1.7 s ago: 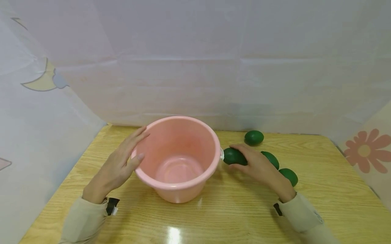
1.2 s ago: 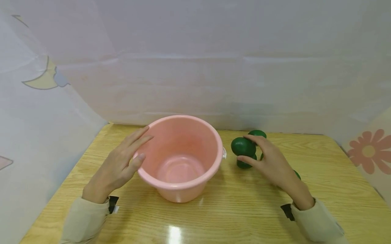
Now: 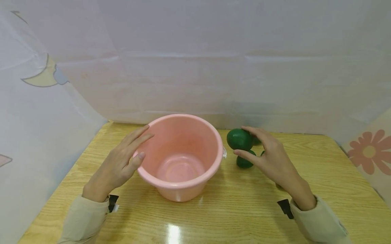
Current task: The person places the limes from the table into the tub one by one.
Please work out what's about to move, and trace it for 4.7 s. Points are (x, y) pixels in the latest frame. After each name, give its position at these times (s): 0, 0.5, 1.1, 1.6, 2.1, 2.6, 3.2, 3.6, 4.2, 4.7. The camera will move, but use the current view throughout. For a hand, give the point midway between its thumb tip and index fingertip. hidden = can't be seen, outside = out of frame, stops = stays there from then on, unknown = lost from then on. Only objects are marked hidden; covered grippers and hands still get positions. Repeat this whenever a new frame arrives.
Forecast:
green lime: (239, 140) (235, 137) (224, 133) (213, 134) (207, 136) (203, 139) (200, 143) (199, 146) (196, 149) (196, 151)
right hand: (243, 141) (238, 139) (227, 135) (215, 137) (209, 139) (205, 142) (201, 146) (199, 148) (195, 152) (196, 153)

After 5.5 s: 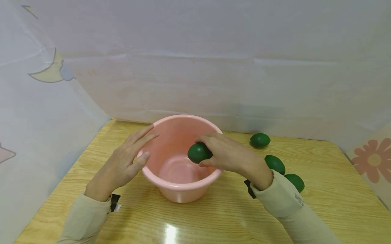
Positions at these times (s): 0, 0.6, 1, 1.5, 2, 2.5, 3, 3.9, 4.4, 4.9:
green lime: (200, 153) (201, 165) stops
right hand: (201, 156) (200, 150) (204, 144) (211, 145) (221, 144) (228, 144) (235, 144) (242, 151) (244, 156) (244, 158)

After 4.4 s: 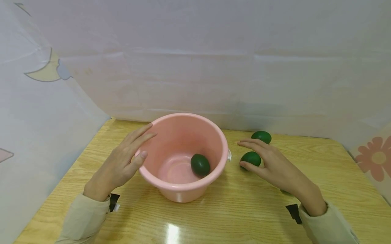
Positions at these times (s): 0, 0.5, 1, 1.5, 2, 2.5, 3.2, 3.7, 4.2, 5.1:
right hand: (244, 155) (245, 157) (246, 159) (248, 160) (249, 161) (251, 160) (252, 161) (252, 163) (250, 164) (254, 163)

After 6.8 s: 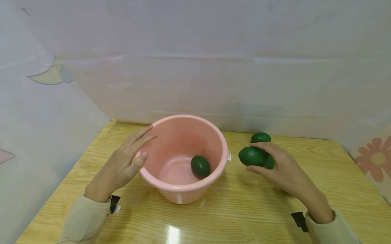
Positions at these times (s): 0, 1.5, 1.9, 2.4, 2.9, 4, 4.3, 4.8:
green lime: (253, 157) (252, 149) (248, 147) (244, 144) (238, 142) (219, 142) (215, 142) (207, 142)
right hand: (253, 158) (252, 149) (248, 147) (244, 146) (239, 146) (219, 145) (216, 144) (207, 145)

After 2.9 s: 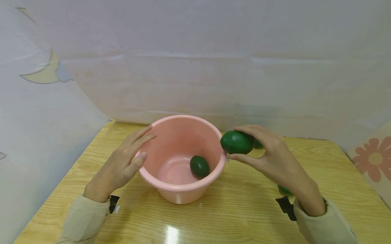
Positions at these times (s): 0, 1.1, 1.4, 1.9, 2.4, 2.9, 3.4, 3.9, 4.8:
green lime: (237, 142) (218, 142) (214, 142) (206, 142) (199, 142) (192, 141) (187, 139) (186, 140) (184, 145)
right hand: (238, 146) (218, 145) (215, 144) (206, 145) (198, 145) (190, 145) (186, 141) (185, 142) (184, 148)

